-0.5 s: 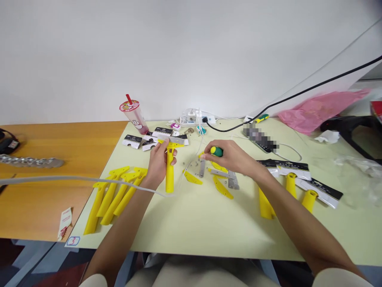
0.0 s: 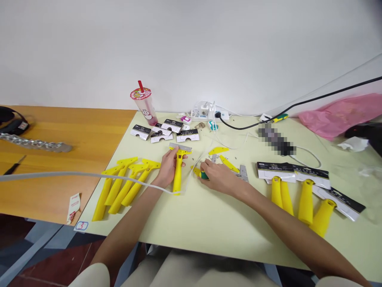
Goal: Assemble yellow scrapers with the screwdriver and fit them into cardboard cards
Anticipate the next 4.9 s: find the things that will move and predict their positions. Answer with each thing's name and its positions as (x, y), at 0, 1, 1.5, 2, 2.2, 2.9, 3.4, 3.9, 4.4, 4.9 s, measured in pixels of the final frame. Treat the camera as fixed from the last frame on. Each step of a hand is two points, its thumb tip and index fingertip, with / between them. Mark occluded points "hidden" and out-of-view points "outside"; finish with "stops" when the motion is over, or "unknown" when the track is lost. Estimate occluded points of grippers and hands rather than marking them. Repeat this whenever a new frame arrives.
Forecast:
yellow scraper handle: (178, 171) (182, 176) (182, 178) (183, 179) (184, 178) stops
metal scraper blade: (181, 147) (188, 152) (188, 152) (192, 154) (190, 153) (181, 151) (194, 152) (193, 152) (193, 152) hidden
yellow clamp plate: (198, 172) (222, 114) (186, 142) (184, 152) (186, 152) (189, 152) (192, 157) stops
green and yellow screwdriver: (204, 175) (252, 125) (210, 140) (203, 148) (204, 147) (205, 148) stops
left hand: (181, 145)/(180, 150) (188, 151)/(187, 155) (188, 151)/(188, 153) (187, 155)/(188, 155) (188, 157)/(189, 156) (192, 157)/(197, 155) (195, 160)/(198, 160) (195, 160)/(197, 161) (195, 160)/(197, 161) (192, 159)/(196, 160)
right hand: (200, 177)/(203, 171) (225, 113)/(235, 121) (193, 141)/(198, 143) (193, 151)/(196, 154) (194, 150)/(197, 153) (193, 155)/(201, 156) (196, 155)/(201, 153) (196, 154)/(203, 155) (197, 153)/(202, 154) (195, 155)/(202, 158)

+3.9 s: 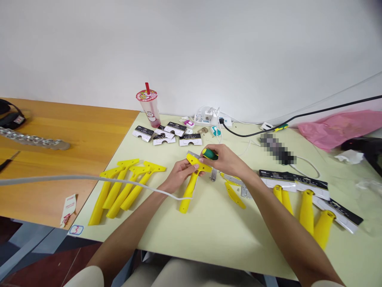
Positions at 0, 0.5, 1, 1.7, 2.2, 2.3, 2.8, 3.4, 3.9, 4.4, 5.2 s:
yellow scraper handle: (190, 187) (190, 187) (189, 186) (191, 187) (202, 161) (206, 156) (228, 146) (201, 137) (199, 147) (186, 170) (188, 172)
metal scraper blade: (198, 156) (198, 157) hidden hidden hidden hidden hidden (226, 58) (223, 93) (200, 142) (202, 147)
yellow clamp plate: (199, 163) (199, 163) (197, 162) (199, 163) (212, 149) (219, 144) (239, 123) (224, 76) (222, 106) (200, 148) (201, 152)
green and yellow screwdriver: (209, 154) (212, 154) (212, 155) (209, 154) (229, 142) (238, 137) (281, 123) (257, 141) (258, 142) (257, 146) (226, 156)
left hand: (201, 165)/(201, 166) (200, 165)/(201, 166) (198, 163)/(200, 164) (202, 169)/(202, 165) (206, 167)/(207, 145) (207, 164)/(223, 149) (238, 135)/(242, 117) (208, 109)/(207, 82) (210, 128)/(206, 104) (192, 158)/(189, 148) (196, 159)/(193, 152)
right hand: (201, 159)/(208, 161) (202, 158)/(207, 160) (200, 160)/(207, 163) (199, 161)/(200, 160) (212, 148)/(214, 145) (218, 142)/(221, 140) (263, 121)/(264, 131) (251, 142)/(252, 147) (254, 145)/(255, 149) (253, 149)/(257, 152) (223, 164)/(226, 162)

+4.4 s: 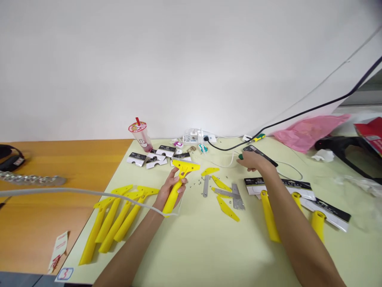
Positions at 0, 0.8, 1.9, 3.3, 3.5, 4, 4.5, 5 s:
yellow scraper handle: (175, 190) (179, 191) (177, 191) (168, 186) (170, 186) (181, 188) (186, 192) (184, 192)
metal scraper blade: (186, 161) (190, 165) (190, 164) (174, 137) (177, 139) (190, 158) (196, 164) (193, 164)
yellow clamp plate: (186, 167) (190, 170) (189, 169) (174, 145) (179, 147) (190, 163) (196, 169) (193, 169)
green and yellow screwdriver: (241, 157) (214, 170) (247, 157) hidden (254, 158) (250, 158) (226, 163) (212, 176)
left hand: (180, 177)/(178, 168) (185, 178)/(183, 170) (182, 179)/(180, 171) (168, 169)/(166, 145) (171, 170)/(169, 150) (185, 174)/(181, 166) (192, 179)/(188, 171) (189, 178)/(185, 170)
right hand: (238, 161)/(243, 163) (213, 179)/(216, 176) (247, 166)/(247, 164) unknown

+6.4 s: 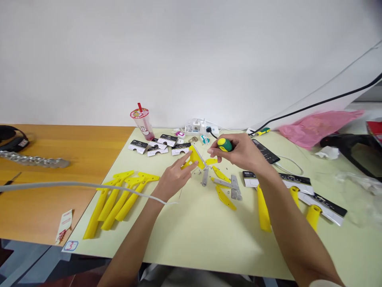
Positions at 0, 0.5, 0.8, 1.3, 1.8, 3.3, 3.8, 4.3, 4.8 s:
yellow scraper handle: (190, 162) (198, 165) (206, 158) (218, 152) (215, 155) (207, 143) (196, 138) (189, 141) (191, 143)
metal scraper blade: (199, 155) (212, 159) (222, 151) (239, 152) (236, 154) (229, 133) (216, 126) (202, 136) (203, 140)
yellow clamp plate: (196, 157) (208, 160) (217, 152) (232, 149) (230, 151) (224, 134) (211, 127) (199, 137) (199, 141)
green and yellow screwdriver: (225, 145) (234, 139) (243, 138) (250, 137) (245, 135) (248, 150) (240, 147) (229, 157) (220, 160)
left hand: (186, 169)/(198, 164) (195, 173)/(209, 169) (200, 165)/(216, 162) (211, 158)/(230, 154) (210, 159)/(225, 156) (203, 152)/(223, 145) (194, 146)/(212, 138) (187, 147)/(198, 146) (188, 150)/(200, 149)
right hand: (206, 151)/(212, 152) (212, 140)/(215, 142) (223, 138)/(222, 138) (228, 136)/(226, 137) (222, 136)/(224, 138) (245, 156)/(246, 155) (235, 150)/(238, 151) (227, 167)/(231, 164) (222, 169)/(220, 163)

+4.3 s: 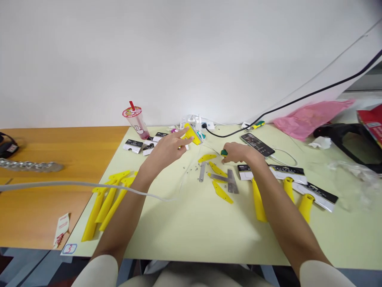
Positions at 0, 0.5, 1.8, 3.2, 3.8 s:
yellow scraper handle: (184, 138) (186, 140) (189, 133) (193, 136) (194, 135)
metal scraper blade: (196, 132) (197, 137) (203, 128) stops
yellow clamp plate: (193, 134) (194, 137) (199, 128) (202, 129) (202, 131)
green and yellow screwdriver: (224, 152) (216, 156) (238, 130) (222, 136) (224, 134)
left hand: (182, 144)/(193, 143) (183, 147)/(195, 145) (185, 143)/(203, 136) stops
right hand: (223, 162)/(226, 159) (218, 164)/(216, 158) (219, 119)/(222, 125) (205, 139)/(208, 142) (202, 140)/(209, 133)

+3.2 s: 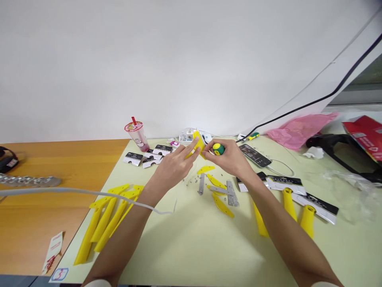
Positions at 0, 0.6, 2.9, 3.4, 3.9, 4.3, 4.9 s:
yellow scraper handle: (192, 149) (192, 149) (185, 167) (188, 169) (191, 173) stops
metal scraper blade: (203, 140) (203, 142) (197, 133) (200, 137) (203, 140) (206, 141) (208, 143)
yellow clamp plate: (199, 143) (200, 144) (196, 139) (200, 142) (204, 146) (207, 148) (208, 149)
green and yellow screwdriver: (218, 149) (220, 148) hidden hidden (282, 137) (241, 142) (244, 145)
left hand: (187, 157)/(201, 149) (187, 158)/(201, 149) (186, 149)/(195, 139) (193, 156)/(191, 140) (196, 160)/(193, 146) (198, 161)/(195, 148) (198, 161)/(196, 149)
right hand: (203, 152)/(206, 155) (200, 153)/(207, 146) unknown

